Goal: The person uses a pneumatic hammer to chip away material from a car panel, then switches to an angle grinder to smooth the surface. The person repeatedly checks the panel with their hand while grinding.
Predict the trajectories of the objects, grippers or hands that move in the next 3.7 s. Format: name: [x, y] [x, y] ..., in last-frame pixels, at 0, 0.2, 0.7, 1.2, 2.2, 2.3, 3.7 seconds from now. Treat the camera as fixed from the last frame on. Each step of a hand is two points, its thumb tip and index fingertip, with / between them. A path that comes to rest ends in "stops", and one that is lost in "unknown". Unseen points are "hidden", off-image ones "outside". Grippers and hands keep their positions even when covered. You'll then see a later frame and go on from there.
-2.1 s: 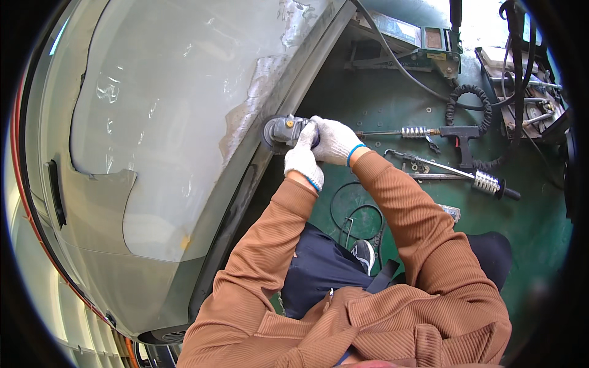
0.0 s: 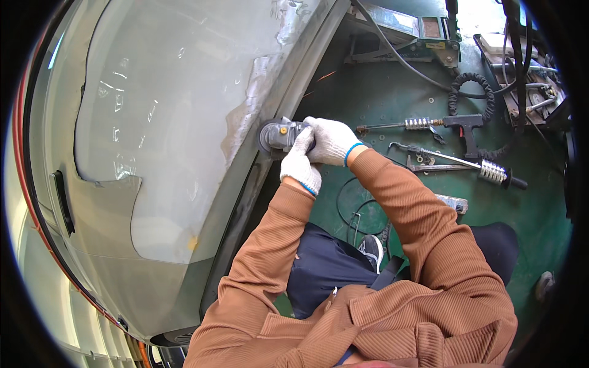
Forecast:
angle grinder: [293, 137] [293, 134] [289, 137] [269, 154] [290, 110] [279, 134] [307, 96]
left hand: [309, 129]/[306, 123] [309, 127]/[308, 121] [304, 139]/[294, 132] [340, 156]/[334, 150] [65, 184]/[51, 194] [65, 186]/[51, 198] [66, 162]/[55, 175]
right hand: [304, 152]/[308, 132] [304, 151]/[307, 130] [285, 154]/[289, 133] [287, 151]/[282, 143] [295, 119]/[304, 109] [286, 146]/[297, 132] [297, 114]/[304, 107]

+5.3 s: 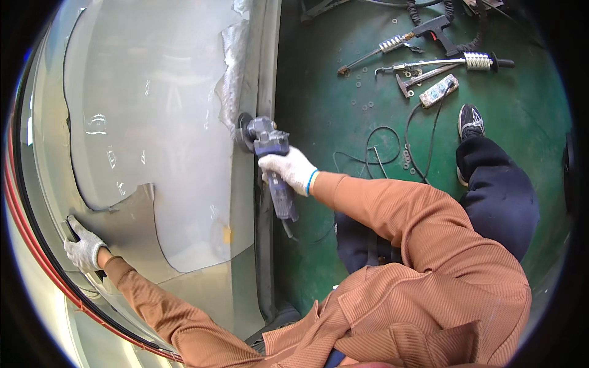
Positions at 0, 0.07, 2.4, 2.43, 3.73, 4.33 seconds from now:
angle grinder: [272, 152] [272, 149] [290, 125] [290, 127] [285, 110] [285, 107]
right hand: [261, 165]/[263, 164] [261, 159]/[263, 158] [277, 129]/[282, 136] [278, 131]/[283, 138] [278, 127]/[284, 118] [279, 121]/[288, 106]

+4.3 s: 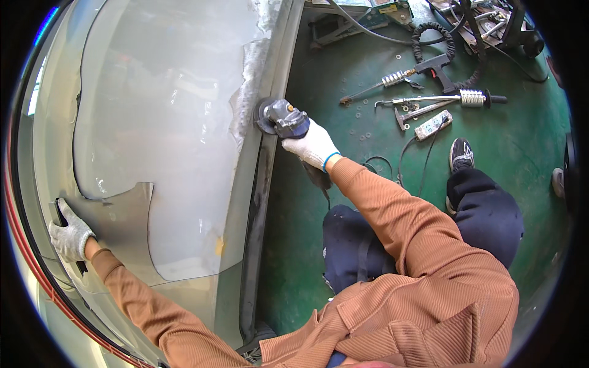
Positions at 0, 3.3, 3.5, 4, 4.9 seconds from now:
angle grinder: [293, 127] [292, 129] [290, 148] [296, 162] [316, 122]
left hand: [62, 198]/[53, 223] [64, 198]/[54, 219] [65, 198]/[53, 219] [72, 196]/[50, 213] [262, 184]/[250, 161]
right hand: [286, 140]/[295, 127] [283, 139]/[285, 144] [282, 156]/[285, 158] [288, 170]/[293, 170] [310, 121]/[308, 124]

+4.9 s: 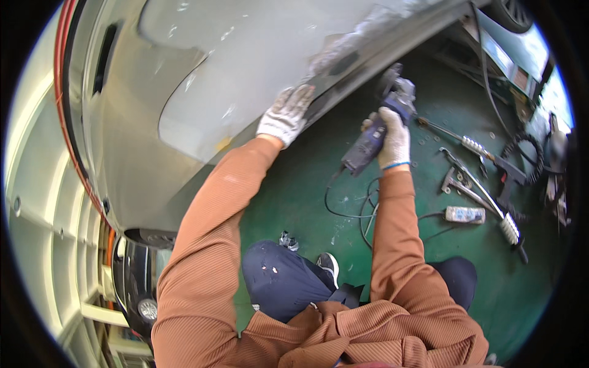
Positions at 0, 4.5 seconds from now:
angle grinder: [388, 114] [356, 135]
left hand: [303, 121]/[310, 95] [108, 36]/[94, 41]
right hand: [384, 109]/[381, 110] [341, 143]/[347, 135]

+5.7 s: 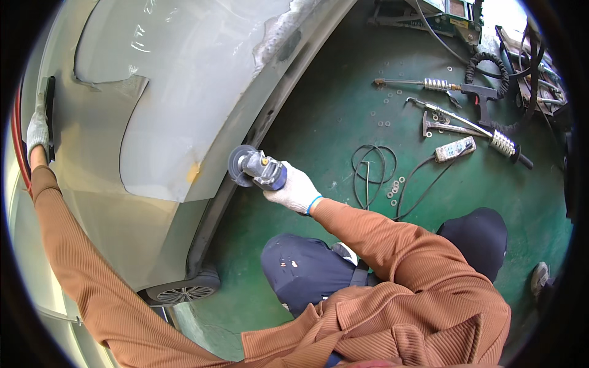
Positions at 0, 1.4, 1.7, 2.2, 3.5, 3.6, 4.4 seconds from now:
angle grinder: [269, 174] [298, 112] [279, 144] [298, 107] [299, 114] [301, 109] [308, 115]
left hand: [45, 90]/[49, 103] [45, 96]/[45, 96] [40, 100]/[42, 100] [44, 97]/[45, 100] [48, 89]/[50, 94] [46, 91]/[48, 96] [49, 93]/[48, 87]
right hand: [270, 186]/[279, 169] [285, 135]/[291, 123] [274, 154]/[284, 132] [288, 125]/[301, 105] [280, 131]/[282, 129] [287, 116]/[289, 117] [302, 118]/[302, 120]

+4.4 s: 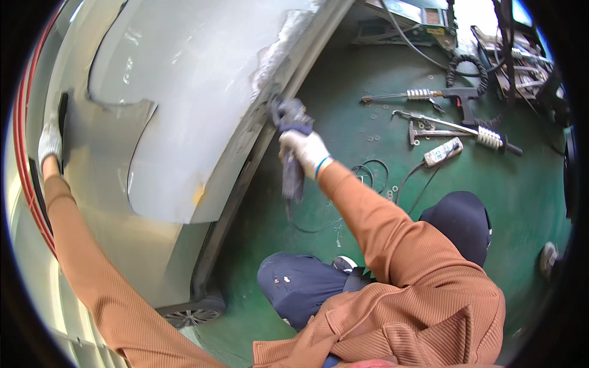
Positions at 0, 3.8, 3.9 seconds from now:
angle grinder: [294, 132] [266, 177] [259, 185]
left hand: [59, 111]/[58, 106] [69, 100]/[57, 106] [67, 103]/[56, 108]
right hand: [289, 135]/[290, 137] [267, 188]/[273, 169] [263, 198]/[269, 177]

